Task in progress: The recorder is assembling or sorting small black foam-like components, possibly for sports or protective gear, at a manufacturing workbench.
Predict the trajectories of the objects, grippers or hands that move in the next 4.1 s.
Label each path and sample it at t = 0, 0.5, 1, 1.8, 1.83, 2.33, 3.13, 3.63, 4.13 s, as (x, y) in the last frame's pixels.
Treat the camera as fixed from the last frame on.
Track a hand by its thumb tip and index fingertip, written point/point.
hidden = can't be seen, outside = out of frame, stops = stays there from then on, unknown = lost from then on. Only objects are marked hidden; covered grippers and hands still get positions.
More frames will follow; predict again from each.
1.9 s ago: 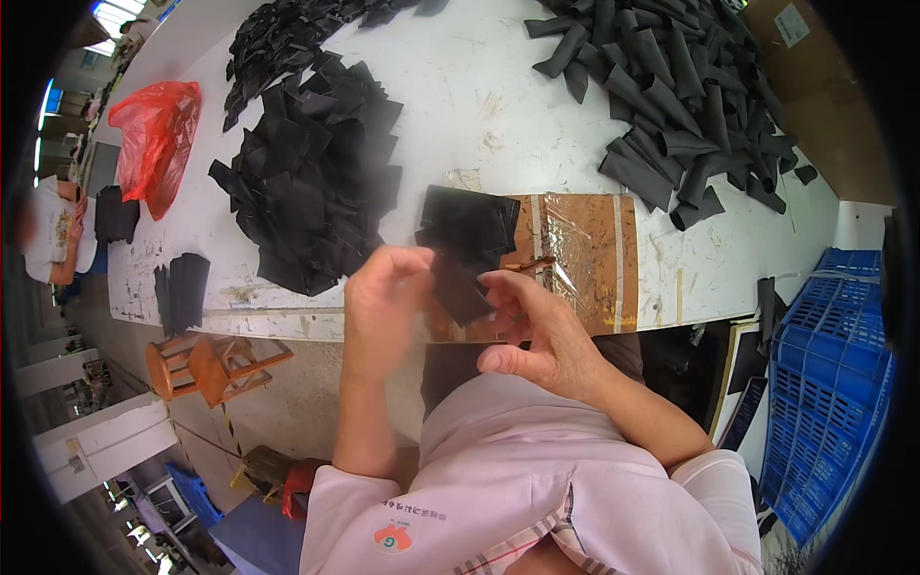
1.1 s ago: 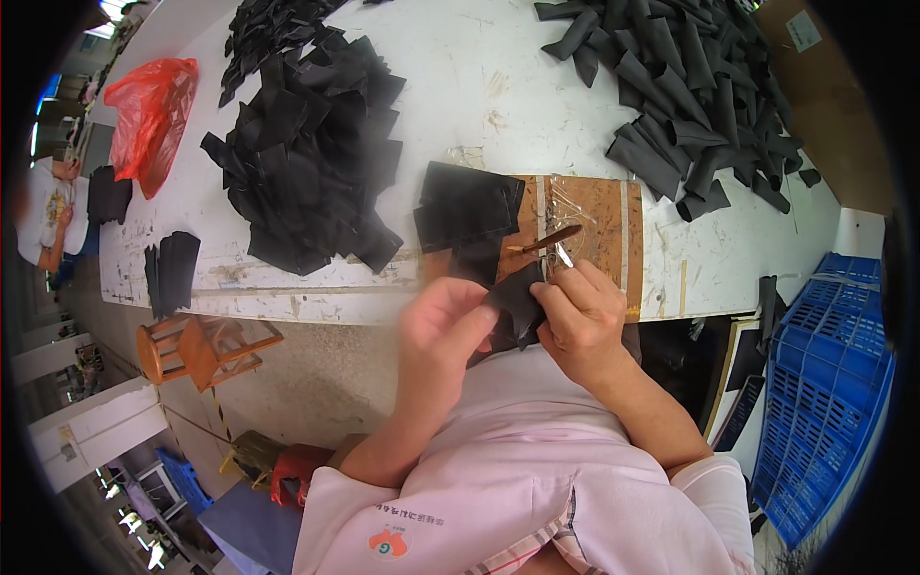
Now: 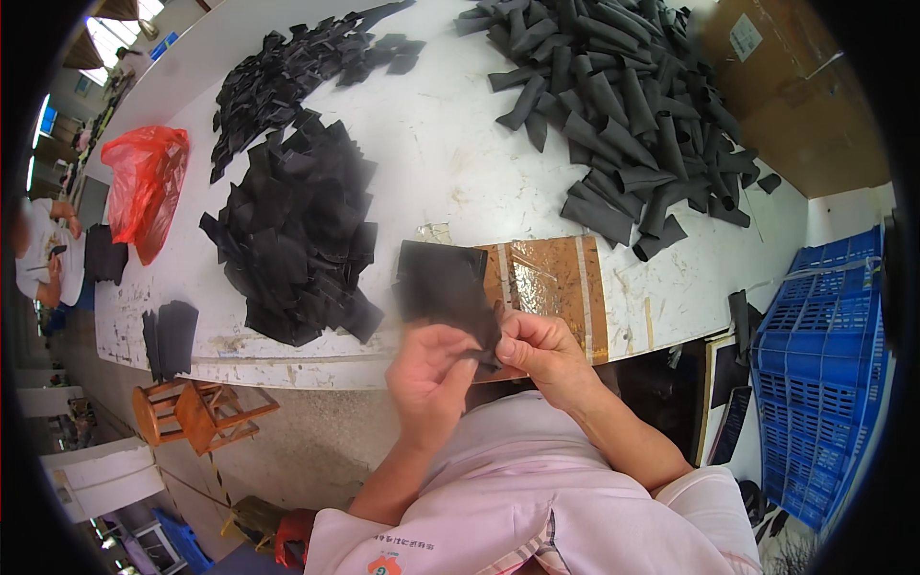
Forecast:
black fabric sleeve: (483, 331) (501, 359) (467, 351) (469, 317) (477, 308) (446, 320) (523, 307) (535, 316) (465, 314)
left hand: (462, 362)/(453, 332) (496, 354)/(483, 335) (427, 305)/(458, 272) (433, 310)/(468, 271) (450, 310)/(471, 272) (432, 318)/(439, 301) (556, 308)/(544, 312) (528, 305)/(514, 293) (411, 312)/(433, 294)
right hand: (498, 352)/(501, 361) (515, 357)/(523, 352) (507, 298)/(523, 322) (490, 286)/(497, 303) (490, 285)/(497, 303) (490, 345)/(515, 302) (496, 327)/(507, 310) (493, 328)/(510, 318) (497, 336)/(509, 315)

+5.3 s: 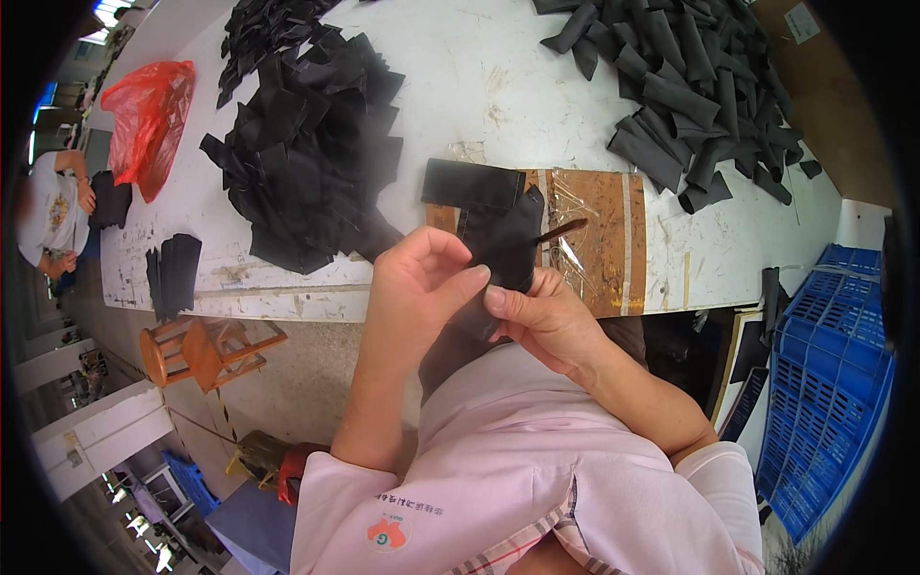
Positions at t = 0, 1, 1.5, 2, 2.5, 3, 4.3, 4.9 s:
black fabric sleeve: (503, 256) (512, 284) (508, 278) (506, 287) (520, 404) (546, 292) (531, 233) (552, 213)
left hand: (476, 268)/(462, 257) (481, 329)/(478, 318) (489, 325)/(487, 320) (490, 314)/(480, 285) (516, 424)/(545, 355) (533, 302)/(530, 281) (525, 241)/(525, 211) (582, 234)/(572, 222)
right hand: (493, 291)/(476, 294) (511, 301)/(496, 319) (507, 335)/(512, 316) (520, 330)/(525, 335) (547, 358)/(535, 358) (586, 295)/(590, 294) (548, 244)/(568, 212) (539, 249)/(550, 239)

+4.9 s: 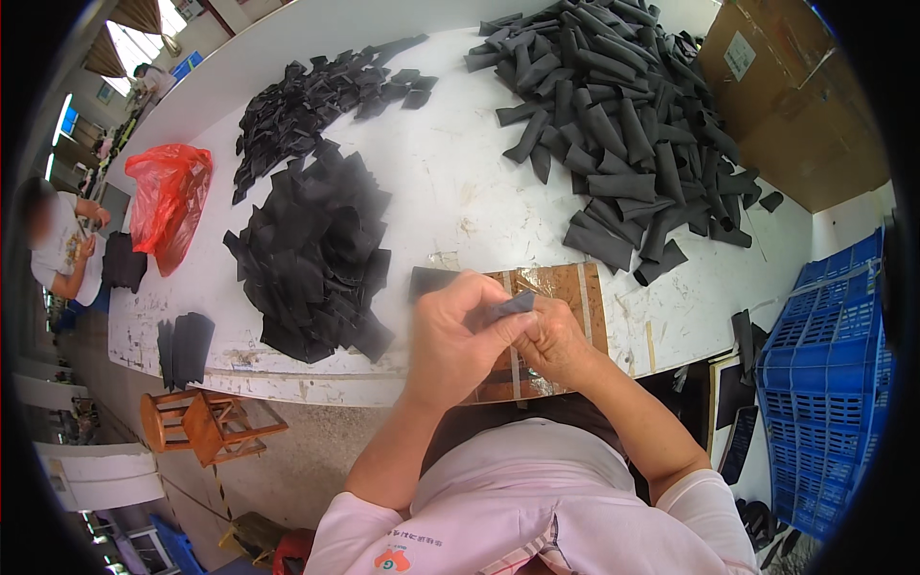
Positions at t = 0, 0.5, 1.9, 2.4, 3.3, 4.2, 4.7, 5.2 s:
black fabric sleeve: (509, 306) (507, 315) (594, 162) stops
black fabric sleeve: (438, 282) (438, 282) (451, 282) (444, 278) (515, 442) (506, 346) (501, 329) (505, 338)
left hand: (524, 320)/(514, 311) (518, 312)/(509, 314) (422, 277)/(411, 274) (410, 266)/(401, 268) (478, 418)/(493, 395) (507, 379)/(504, 373) (492, 364)/(485, 337) (486, 376)/(478, 348)
right hand: (500, 337)/(508, 328) (500, 343)/(509, 330) (555, 282)/(537, 292) (487, 403)/(499, 398) (514, 442)/(523, 432) (510, 404)/(523, 373) (525, 360)/(529, 350) (519, 362)/(523, 376)

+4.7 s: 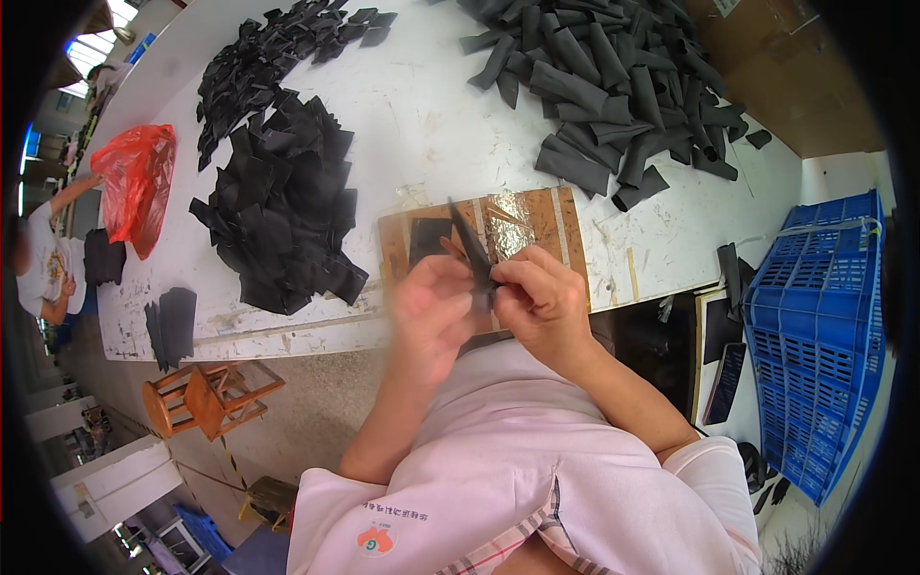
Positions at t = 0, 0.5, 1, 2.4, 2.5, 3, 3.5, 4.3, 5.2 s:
black fabric sleeve: (474, 259) (479, 266) (472, 283) (421, 251) (444, 259) (422, 261) (443, 256) (460, 260) (479, 249)
left hand: (466, 296)/(457, 268) (460, 309)/(450, 280) (472, 322)/(468, 303) (393, 250)/(429, 207) (407, 259)/(437, 219) (416, 270)/(417, 255) (493, 268)/(479, 251) (447, 262)/(455, 247) (460, 262)/(457, 241)
right hand: (501, 291)/(504, 280) (493, 293)/(498, 308) (488, 303)/(499, 306) (444, 230)/(460, 257) (461, 228)/(468, 255) (458, 287)/(474, 246) (469, 281)/(485, 263) (468, 279)/(486, 260) (473, 281)/(482, 256)

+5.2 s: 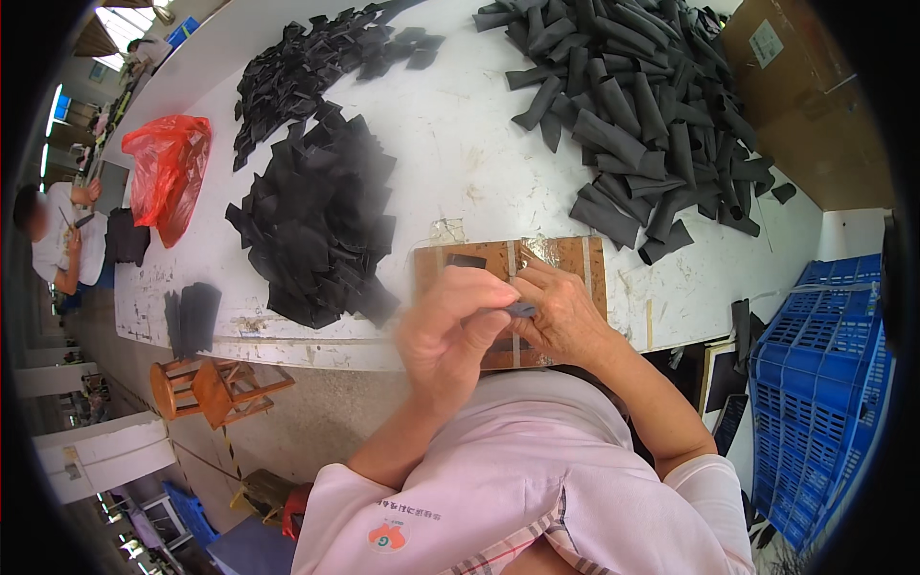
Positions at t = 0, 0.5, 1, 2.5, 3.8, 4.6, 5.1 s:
black fabric sleeve: (517, 308) (480, 311) (619, 131) stops
black fabric sleeve: (466, 264) (466, 264) (460, 293) (539, 389) (515, 308) (496, 354) (495, 315)
left hand: (500, 319)/(499, 298) (441, 310)/(454, 301) (448, 269)/(438, 263) (504, 366)/(509, 352) (491, 341)/(485, 320) (471, 329)/(467, 310) (464, 297)/(489, 271)
right hand: (503, 323)/(514, 301) (491, 331)/(514, 318) (571, 224)/(543, 249) (528, 368)/(529, 355) (518, 333)/(521, 343) (508, 327)/(519, 324) (507, 281)/(512, 305)

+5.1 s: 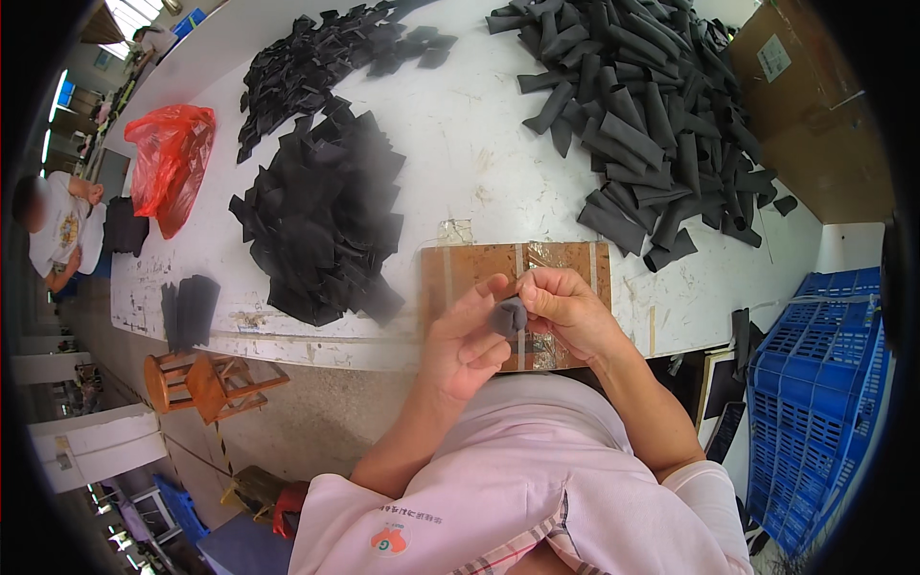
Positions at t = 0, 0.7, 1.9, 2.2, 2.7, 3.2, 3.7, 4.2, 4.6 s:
black fabric sleeve: (509, 316) (508, 305) (524, 325) (524, 306) (486, 309) (652, 133) stops
bunch of flat black fabric pieces: hidden hidden hidden hidden hidden (368, 250) (356, 227) (468, 265) (471, 279)
left hand: (476, 297)/(502, 272) (498, 311)/(501, 298) (535, 323)/(541, 308) (527, 309)/(534, 295) (445, 306)/(461, 297) (395, 280)/(368, 270) (367, 261)/(363, 250) (441, 282)/(423, 260) (411, 247)/(407, 241)
right hand: (520, 283)/(524, 307) (520, 293)/(531, 284) (519, 323)/(526, 309) (510, 323)/(524, 316) (502, 331)/(531, 325) (613, 176)/(579, 196) (562, 290)/(561, 303) (559, 301)/(560, 306) (556, 307)/(560, 312)

